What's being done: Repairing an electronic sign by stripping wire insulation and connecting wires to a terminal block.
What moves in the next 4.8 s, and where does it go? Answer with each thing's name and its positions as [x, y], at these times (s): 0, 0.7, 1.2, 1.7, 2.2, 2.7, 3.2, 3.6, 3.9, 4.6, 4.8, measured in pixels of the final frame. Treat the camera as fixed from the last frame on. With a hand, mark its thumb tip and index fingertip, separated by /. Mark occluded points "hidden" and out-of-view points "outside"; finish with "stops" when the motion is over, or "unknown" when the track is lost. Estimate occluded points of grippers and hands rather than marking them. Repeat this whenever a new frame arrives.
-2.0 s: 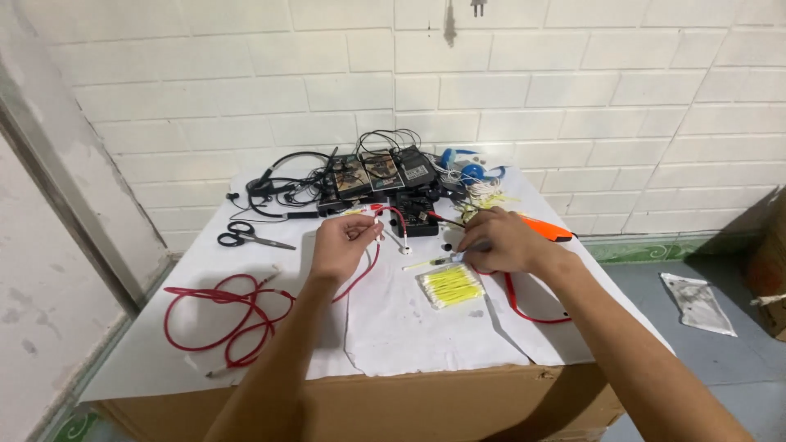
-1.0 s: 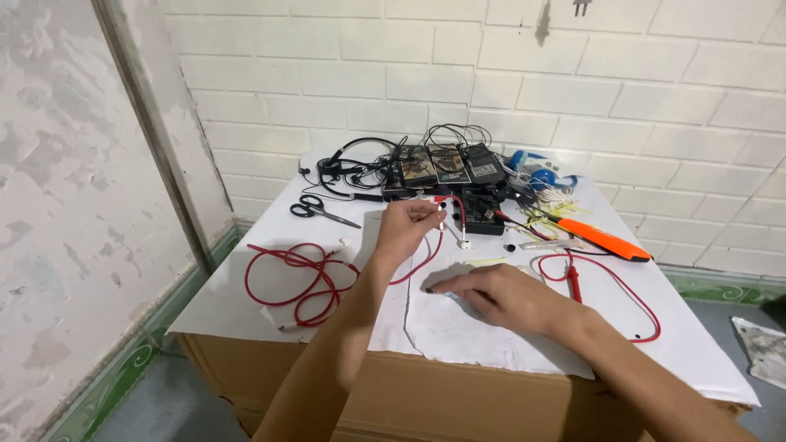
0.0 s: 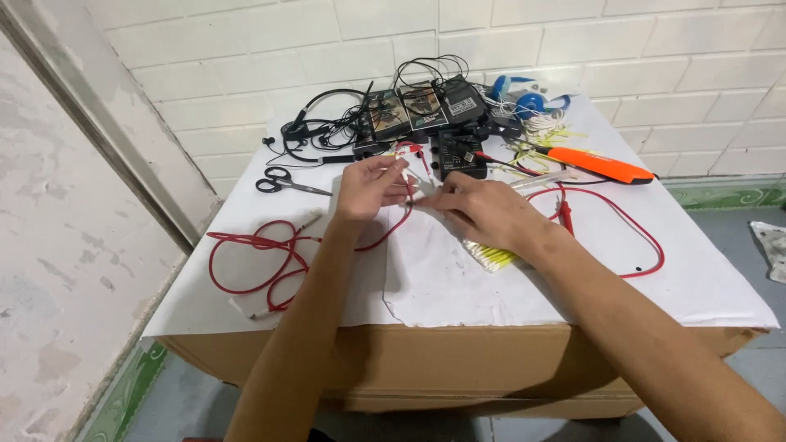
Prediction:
metal tweezers: [435, 207] [434, 204] [433, 200] [433, 207] [434, 205] [433, 207] [440, 207] [443, 204] [444, 199] stops
small black piece: [409, 201] [409, 194] [408, 188] [407, 199] [406, 197] [410, 200] [412, 197] [410, 193] [415, 190] [418, 183] [419, 185]
left hand: [402, 160]/[402, 163] [398, 157]/[402, 159] [405, 163]/[410, 166] [387, 151]/[397, 155] [407, 166]/[411, 171] [403, 161]/[411, 170] [407, 164]/[414, 171] [407, 159]/[414, 166] [409, 163]/[417, 164] [417, 206]/[421, 173] [418, 201]/[415, 166]
right hand: [446, 217]/[427, 209] [444, 211]/[423, 200] [446, 204]/[422, 193] [442, 215]/[427, 210] [443, 208]/[420, 201] [442, 218]/[430, 213] [441, 218]/[440, 218] [446, 209]/[433, 204] [448, 206]/[435, 201] [452, 197]/[432, 188] [452, 200]/[432, 190]

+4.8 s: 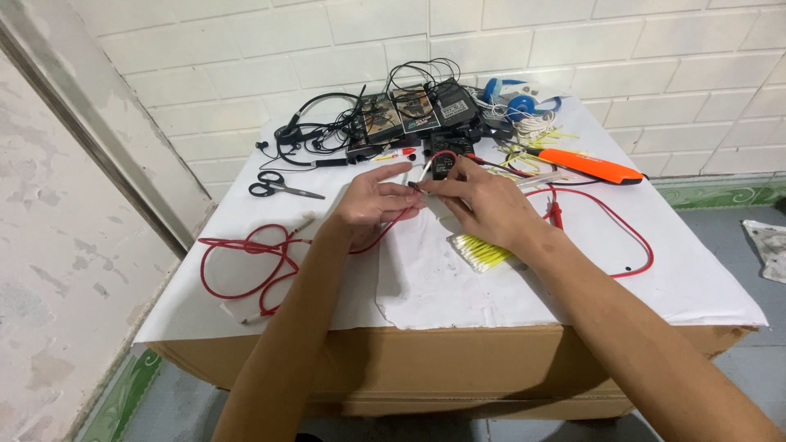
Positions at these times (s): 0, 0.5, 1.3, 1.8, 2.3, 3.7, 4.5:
metal tweezers: [440, 195] [440, 196] [479, 155] [479, 152] [472, 159] [443, 178] [446, 174]
small black piece: [413, 185] [412, 186] hidden hidden hidden [414, 156] [420, 151]
left hand: [412, 201]/[409, 166] [409, 199]/[399, 152] [389, 173]/[394, 175] [406, 181]/[406, 182] [407, 174]/[410, 182] [403, 177]/[414, 160] [408, 178]/[417, 159]
right hand: [446, 200]/[426, 190] [445, 202]/[426, 192] [476, 159]/[457, 139] [474, 159]/[457, 134] [466, 162]/[448, 140] [433, 185]/[419, 164] [440, 183]/[425, 162]

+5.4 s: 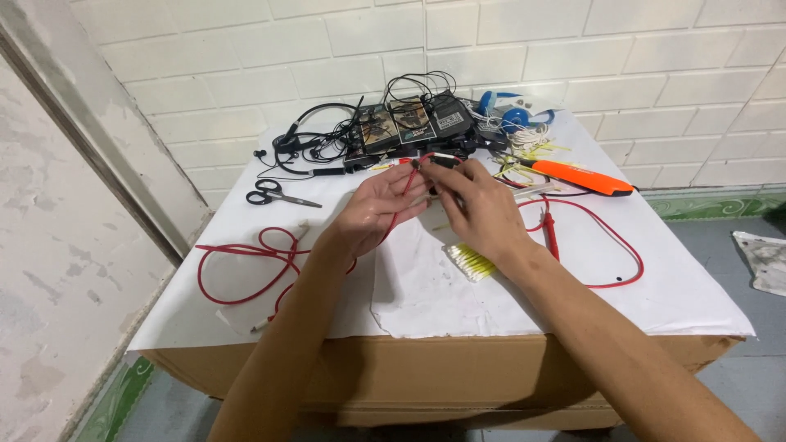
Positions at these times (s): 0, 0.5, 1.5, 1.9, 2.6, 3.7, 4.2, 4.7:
metal tweezers: [442, 185] [443, 189] [439, 198] [458, 170] [472, 167] [446, 185] [448, 179] [452, 179]
left hand: [411, 195]/[420, 160] [404, 191]/[413, 168] [406, 185]/[395, 148] [407, 186]/[387, 134] [431, 201]/[417, 145] [396, 175]/[402, 176] [398, 174]/[406, 174] [395, 172]/[399, 169]
right hand: [440, 192]/[423, 172] [440, 190]/[423, 172] [431, 201]/[414, 183] [449, 174]/[435, 148] [459, 163]/[453, 141] [446, 188]/[434, 171] [444, 182]/[431, 155] [444, 181]/[431, 155]

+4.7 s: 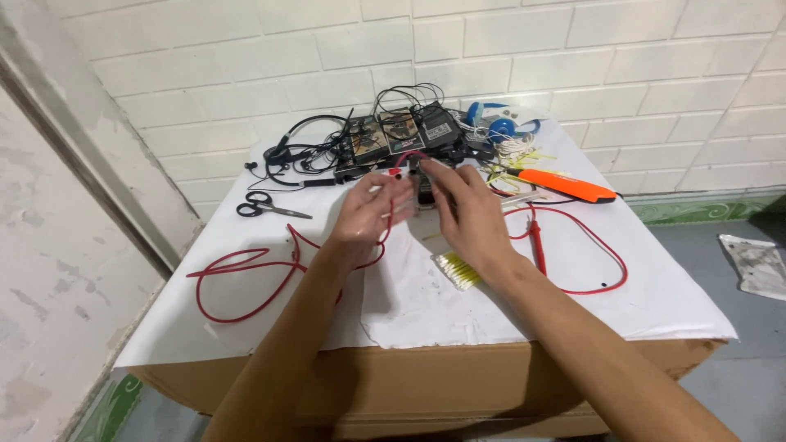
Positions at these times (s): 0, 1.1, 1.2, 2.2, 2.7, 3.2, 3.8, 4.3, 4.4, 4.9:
metal tweezers: [441, 188] [433, 202] [436, 200] [430, 211] [440, 201] [442, 195] [440, 197] [427, 206] stops
left hand: [386, 181]/[390, 178] [403, 190]/[411, 182] [409, 200]/[414, 183] [403, 203]/[375, 159] [413, 203]/[423, 192] [415, 209]/[424, 182] [399, 201]/[399, 166] [388, 199]/[379, 168] [388, 205]/[377, 164] [400, 216]/[381, 166]
right hand: [433, 190]/[420, 165] [425, 208]/[410, 184] [430, 203]/[414, 179] [424, 216]/[411, 200] [435, 200]/[422, 185] [437, 198]/[422, 176] [436, 201]/[421, 182] [423, 211]/[410, 193] [429, 203]/[413, 183] [426, 209]/[411, 188]

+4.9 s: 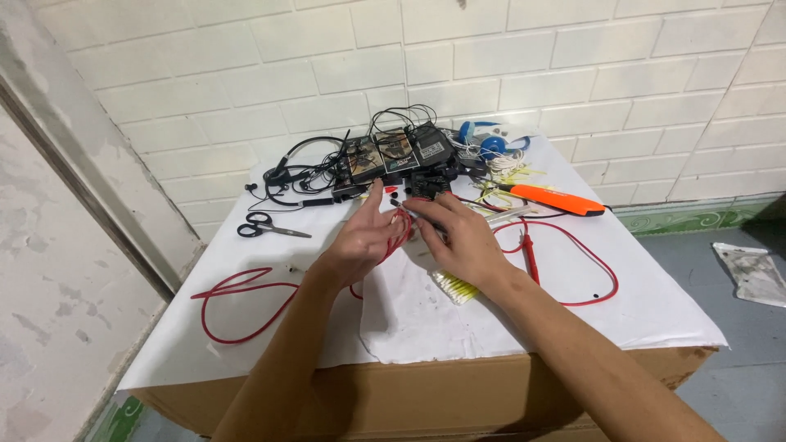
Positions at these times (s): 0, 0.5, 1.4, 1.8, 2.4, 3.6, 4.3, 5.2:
small black piece: [395, 203] [388, 215] [396, 206] [399, 203] [399, 202] [392, 212] [388, 224] [398, 216]
left hand: [396, 232]/[377, 184] [392, 218]/[403, 207] [389, 206]/[403, 203] [388, 208]/[399, 206] [377, 201]/[384, 199] [381, 208]/[394, 213] [380, 208]/[394, 220] [377, 200]/[390, 200]
right hand: [419, 225]/[405, 206] [418, 235]/[402, 219] [426, 219]/[412, 200] [421, 226]/[407, 210] [424, 225]/[409, 209] [422, 232]/[405, 219] [421, 242]/[401, 234] [427, 235]/[410, 220]

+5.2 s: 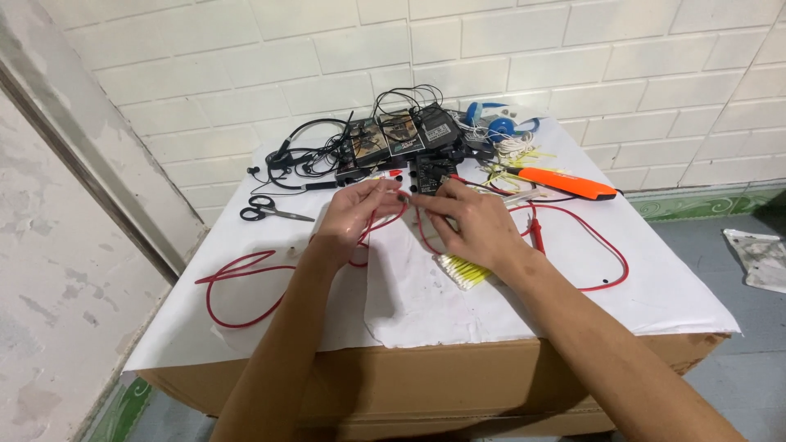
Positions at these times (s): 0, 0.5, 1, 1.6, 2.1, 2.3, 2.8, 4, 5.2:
small black piece: [402, 199] [411, 184] [409, 191] [405, 189] [404, 180] [407, 193] [411, 180] [399, 206] [391, 206]
left hand: [380, 183]/[394, 183] [405, 226]/[408, 193] [405, 214]/[406, 195] [394, 203]/[400, 172] [392, 200]/[395, 166] [393, 203]/[399, 171] [392, 196]/[402, 179] [384, 186]/[398, 178] [381, 186]/[386, 191]
right hand: [432, 219]/[415, 203] [439, 206]/[422, 190] [436, 210]/[417, 194] [437, 212]/[417, 197] [435, 207]/[419, 189] [434, 214]/[418, 199] [436, 205]/[421, 187] [432, 217]/[418, 208] [432, 219]/[403, 205]

